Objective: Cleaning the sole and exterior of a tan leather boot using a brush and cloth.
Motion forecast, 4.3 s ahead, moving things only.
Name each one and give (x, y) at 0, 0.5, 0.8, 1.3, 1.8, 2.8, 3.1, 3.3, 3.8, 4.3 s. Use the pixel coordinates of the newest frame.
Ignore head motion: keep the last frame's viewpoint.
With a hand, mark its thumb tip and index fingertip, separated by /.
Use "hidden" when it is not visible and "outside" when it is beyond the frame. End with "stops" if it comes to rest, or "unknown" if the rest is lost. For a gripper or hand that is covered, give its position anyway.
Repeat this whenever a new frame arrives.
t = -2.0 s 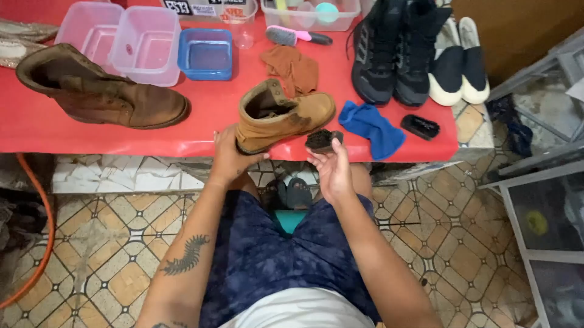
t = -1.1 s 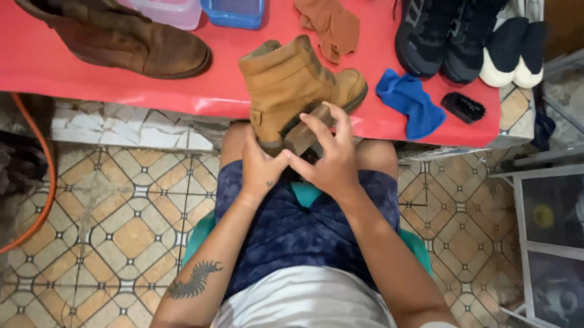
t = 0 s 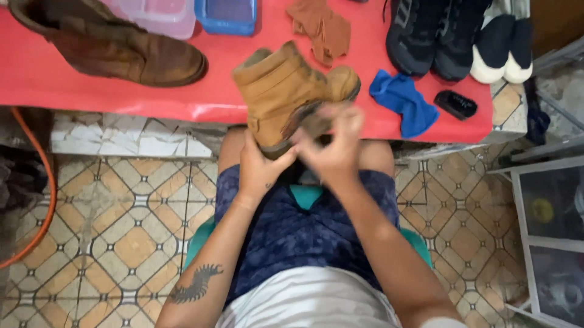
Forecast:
tan leather boot: (288, 98) (286, 100) (290, 98) (288, 99) (289, 97) (292, 95) (288, 96) (291, 98) (310, 92) (319, 91)
wooden shoe brush: (316, 124) (308, 118) (312, 116) (292, 142) (288, 144) (320, 124) (315, 124) (300, 138) (325, 128) (359, 108)
left hand: (297, 150)/(263, 125) (295, 153)/(261, 128) (299, 152)/(263, 127) (276, 151)/(260, 131) (278, 155)/(262, 132) (299, 152)/(262, 126) (293, 154)/(262, 125) (293, 152)/(264, 125) (306, 151)/(276, 112) (315, 143)/(289, 99)
right hand: (294, 136)/(320, 112) (291, 128)/(315, 105) (295, 124)/(318, 99) (274, 157)/(289, 129) (268, 163)/(283, 129) (297, 136)/(321, 112) (295, 138)/(318, 110) (275, 161)/(293, 124) (301, 141)/(326, 113) (334, 112)/(368, 92)

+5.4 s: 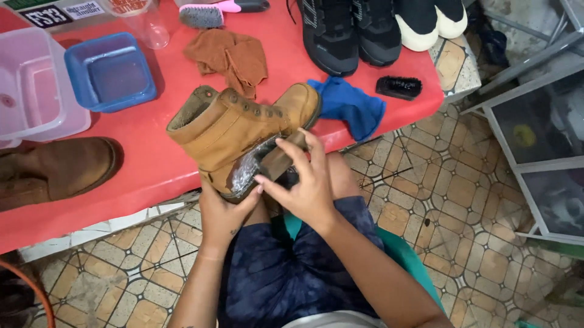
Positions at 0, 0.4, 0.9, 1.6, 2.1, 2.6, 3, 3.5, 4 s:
tan leather boot: (245, 138) (246, 139) (249, 140) (236, 142) (235, 142) (234, 138) (228, 139) (228, 141) (230, 132)
wooden shoe brush: (281, 157) (298, 140) (198, 40) (108, 82) (109, 75) (53, 59) (113, 44) (297, 126) (275, 147)
left hand: (266, 187)/(218, 155) (264, 189)/(220, 159) (262, 192)/(226, 176) (248, 189)/(218, 174) (245, 189)/(216, 174) (244, 186)/(214, 170) (251, 185)/(212, 166) (252, 187)/(209, 161) (251, 180)/(214, 160)
right hand: (257, 178)/(279, 139) (272, 155)/(295, 123) (190, 67)/(186, 16) (107, 102)/(98, 67) (108, 95)/(105, 62) (46, 63)/(61, 59) (105, 57)/(92, 3) (278, 139)/(299, 110) (255, 174)/(267, 140)

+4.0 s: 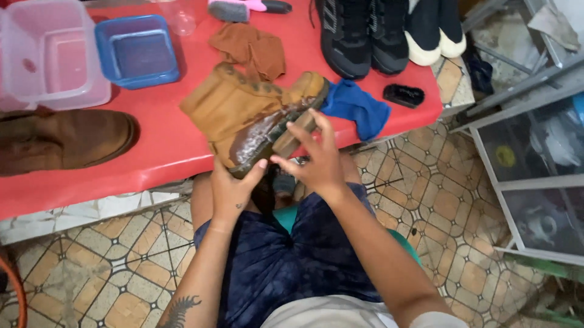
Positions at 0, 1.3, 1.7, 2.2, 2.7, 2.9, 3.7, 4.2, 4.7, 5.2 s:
tan leather boot: (254, 115) (259, 119) (259, 119) (262, 121) (260, 121) (260, 119) (259, 120) (264, 123) (259, 116) (257, 115)
wooden shoe brush: (294, 133) (322, 124) (311, 130) (328, 123) (299, 146) (314, 131) (322, 123) (318, 123) (317, 105) (295, 129)
left hand: (270, 160)/(234, 140) (274, 168)/(236, 141) (273, 169)/(237, 142) (276, 171)/(235, 140) (273, 168)/(234, 139) (274, 169)/(235, 137) (275, 169)/(232, 138) (279, 174)/(238, 140) (274, 168)/(234, 134) (276, 164)/(238, 134)
right hand: (271, 157)/(288, 125) (299, 136)/(322, 111) (288, 149)/(308, 119) (304, 136)/(327, 113) (280, 169)/(292, 135) (292, 151)/(309, 116) (299, 144)/(321, 111) (299, 142)/(315, 104) (298, 121)/(319, 92) (273, 150)/(286, 115)

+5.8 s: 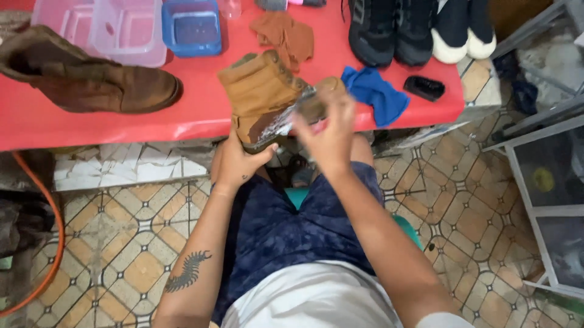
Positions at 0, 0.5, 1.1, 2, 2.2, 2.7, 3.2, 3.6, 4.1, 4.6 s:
tan leather boot: (270, 98) (268, 100) (281, 109) (275, 107) (274, 105) (273, 104) (275, 103) stops
wooden shoe brush: (314, 108) (308, 109) (323, 123) (347, 103) (346, 102) (332, 121) (351, 100) (321, 121) (319, 99) (313, 104)
right hand: (291, 117)/(319, 94) (290, 127)/(310, 97) (300, 140)/(320, 110) (327, 116)/(347, 90) (326, 116)/(347, 89) (313, 140)/(328, 111) (330, 111)/(354, 87) (304, 137)/(321, 108) (296, 109)/(321, 86) (288, 109)/(312, 90)

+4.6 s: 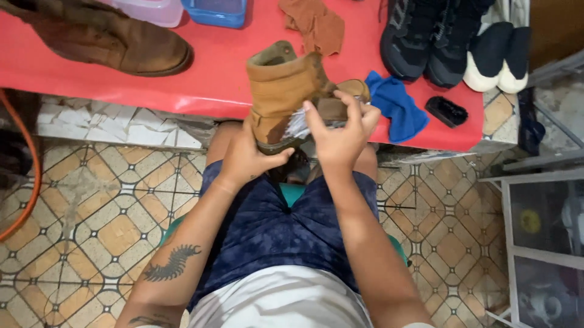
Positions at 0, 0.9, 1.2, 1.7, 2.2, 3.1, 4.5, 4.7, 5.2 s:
tan leather boot: (294, 95) (294, 91) (292, 91) (294, 94) (288, 89) (252, 71) (247, 77) (245, 76) (250, 84)
wooden shoe brush: (334, 109) (300, 132) (297, 137) (335, 125) (338, 113) (355, 89) (346, 90) stops
blue cloth: (398, 107) (398, 107) (398, 107) (398, 107) (398, 107) (398, 107) (310, 75) (295, 83) (307, 75)
left hand: (292, 153)/(260, 107) (290, 156)/(256, 112) (287, 152)/(254, 110) (291, 153)/(256, 111) (288, 147)/(258, 106) (256, 122)/(225, 101) (256, 130)/(226, 105) (254, 128)/(227, 106) (255, 139)/(228, 103)
right hand: (305, 108)/(336, 94) (273, 145)/(298, 119) (272, 151)/(292, 122) (309, 125)/(335, 111) (308, 131)/(334, 98) (375, 96)/(365, 93) (303, 102)/(307, 93) (288, 112)/(290, 105) (299, 91)/(311, 65)

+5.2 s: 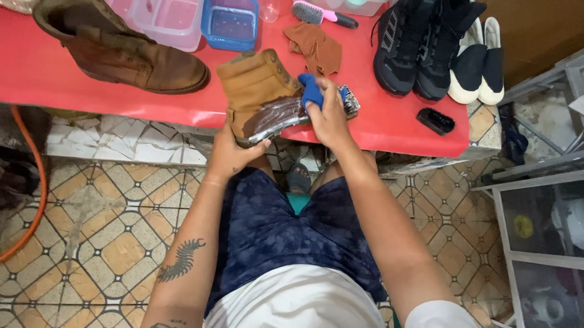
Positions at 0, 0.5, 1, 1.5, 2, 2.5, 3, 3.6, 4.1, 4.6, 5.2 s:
blue cloth: (313, 90) (327, 100) (284, 115) (299, 107) (302, 104) (286, 120) (282, 128) (275, 130) (360, 113) (353, 92) (375, 106)
left hand: (271, 144)/(246, 114) (272, 147)/(245, 115) (274, 144)/(247, 110) (276, 143)/(249, 111) (277, 143)/(251, 112) (275, 145)/(250, 113) (276, 147)/(250, 116) (275, 144)/(250, 115) (282, 140)/(248, 109) stops
right hand: (307, 104)/(317, 82) (324, 111)/(334, 91) (280, 129)/(273, 106) (305, 121)/(294, 101) (309, 123)/(295, 101) (295, 142)/(278, 128) (290, 142)/(272, 131) (285, 145)/(269, 133) (366, 99)/(373, 94) (356, 98)/(360, 79) (340, 108)/(337, 101)

